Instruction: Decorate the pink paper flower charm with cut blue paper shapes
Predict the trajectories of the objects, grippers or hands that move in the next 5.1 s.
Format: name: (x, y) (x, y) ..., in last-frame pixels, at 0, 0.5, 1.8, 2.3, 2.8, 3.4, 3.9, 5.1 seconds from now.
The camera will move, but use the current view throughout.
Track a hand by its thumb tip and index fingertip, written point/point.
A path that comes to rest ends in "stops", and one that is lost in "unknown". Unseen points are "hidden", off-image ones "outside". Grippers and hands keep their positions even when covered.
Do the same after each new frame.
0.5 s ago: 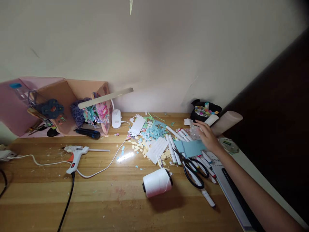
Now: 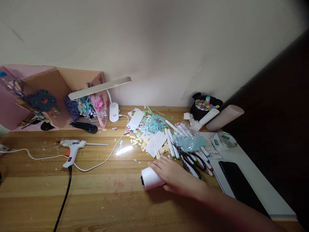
white thread spool: (153, 177) (180, 100) (179, 114) (189, 113) (187, 117) (179, 104) (173, 108) (181, 108)
right hand: (166, 189)/(147, 169) (176, 108)/(181, 97) (176, 120)/(177, 107) (199, 110)/(175, 108) (201, 114)/(182, 109) (176, 104)/(184, 97) (173, 107)/(177, 102) (233, 181)/(241, 169)

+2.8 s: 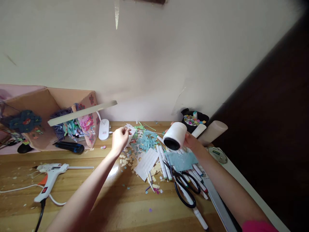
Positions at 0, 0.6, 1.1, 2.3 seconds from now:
white thread spool: (175, 136) (169, 120) (164, 123) (171, 126)
left hand: (132, 131)/(130, 131) (131, 134)/(129, 133) (135, 128)/(132, 125) outside
right hand: (187, 133)/(171, 127) (166, 120)/(173, 113) (164, 123)/(167, 118) (231, 205)/(237, 190)

